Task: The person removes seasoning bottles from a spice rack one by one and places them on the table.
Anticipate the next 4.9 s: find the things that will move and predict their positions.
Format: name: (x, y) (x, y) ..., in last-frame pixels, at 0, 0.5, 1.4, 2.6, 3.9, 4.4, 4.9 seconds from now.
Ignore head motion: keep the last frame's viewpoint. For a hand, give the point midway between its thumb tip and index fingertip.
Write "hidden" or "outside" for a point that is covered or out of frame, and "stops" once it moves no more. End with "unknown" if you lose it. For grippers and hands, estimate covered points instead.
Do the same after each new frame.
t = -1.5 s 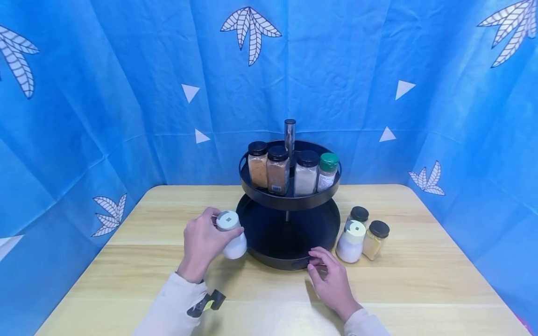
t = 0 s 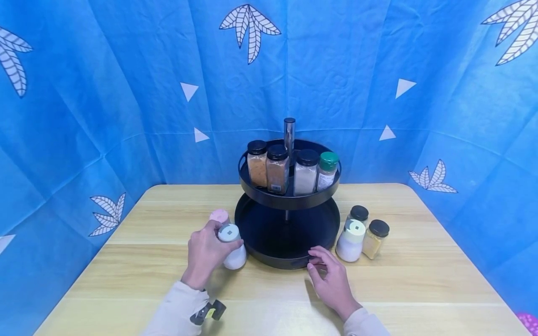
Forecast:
left hand: (228, 237) (229, 237) (229, 238) (274, 201) stops
right hand: (305, 261) (305, 261) (304, 261) (339, 184) (323, 172) stops

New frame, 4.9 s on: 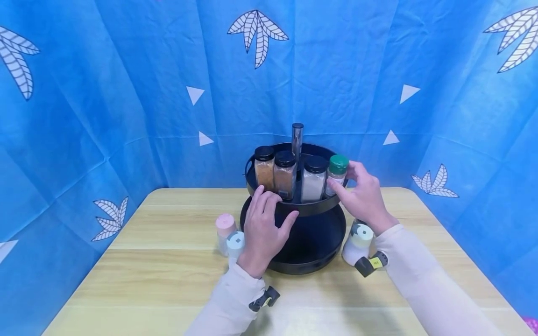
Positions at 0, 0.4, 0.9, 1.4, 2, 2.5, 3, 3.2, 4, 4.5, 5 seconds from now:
small spice bottle with green cap: (336, 175) (336, 173) (337, 172) (337, 170) (338, 168) (338, 164) (340, 163) (342, 163) (351, 165) (356, 167) (364, 170)
right hand: (334, 173) (334, 171) (335, 170) (335, 168) (335, 165) (336, 161) (338, 158) (339, 158) (350, 160) (356, 163) (363, 166)

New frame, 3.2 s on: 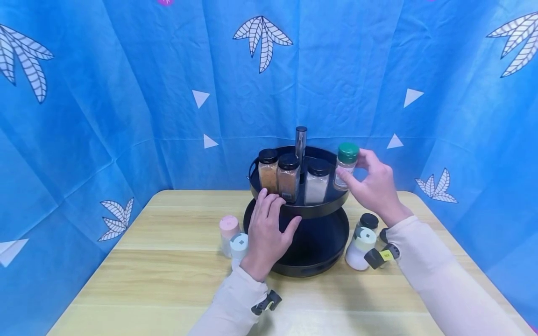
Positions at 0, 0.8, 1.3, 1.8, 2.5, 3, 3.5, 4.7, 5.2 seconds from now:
small spice bottle with green cap: (346, 166) (354, 168) (360, 170) (368, 173) (373, 181) (374, 188) (377, 194) (383, 208) (385, 216)
right hand: (343, 161) (353, 163) (359, 166) (366, 169) (372, 178) (374, 184) (376, 190) (381, 203) (382, 211)

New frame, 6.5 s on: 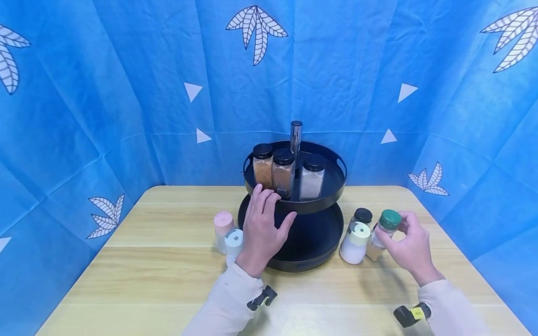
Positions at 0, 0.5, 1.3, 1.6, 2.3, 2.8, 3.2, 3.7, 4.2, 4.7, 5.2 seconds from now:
small spice bottle with green cap: (385, 229) (383, 235) (377, 236) (378, 241) (371, 251) (369, 256) (369, 257) (373, 257) (373, 275) stops
right hand: (383, 226) (379, 231) (375, 238) (374, 241) (368, 252) (367, 256) (367, 255) (373, 252) (381, 231) (358, 202) (336, 182)

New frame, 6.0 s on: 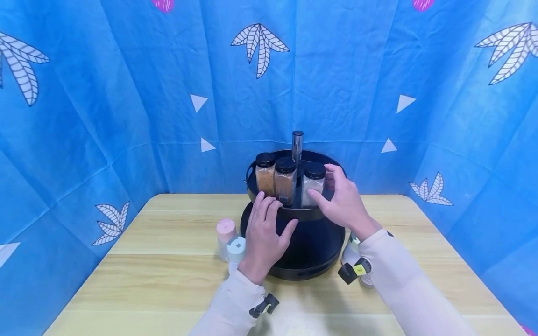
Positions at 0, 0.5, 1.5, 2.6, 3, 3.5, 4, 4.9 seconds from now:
black-lidded square jar of white seasoning: (313, 185) (313, 185) (313, 184) (313, 183) (313, 182) (315, 180) (317, 177) (329, 173)
right hand: (314, 178) (314, 180) (314, 180) (315, 178) (314, 177) (317, 175) (320, 172) (331, 166)

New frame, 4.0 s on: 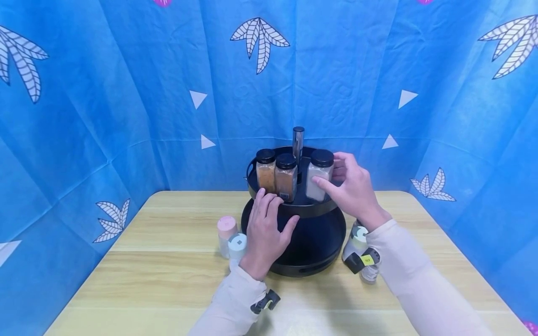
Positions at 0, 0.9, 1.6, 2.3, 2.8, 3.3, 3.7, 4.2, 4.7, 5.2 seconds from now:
black-lidded square jar of white seasoning: (319, 175) (330, 170) (343, 170) (351, 176) (359, 181) (363, 187) (364, 195) (363, 209) (361, 221) (362, 227)
right hand: (321, 169) (333, 163) (347, 164) (356, 170) (365, 174) (370, 180) (370, 188) (367, 201) (364, 212) (364, 219)

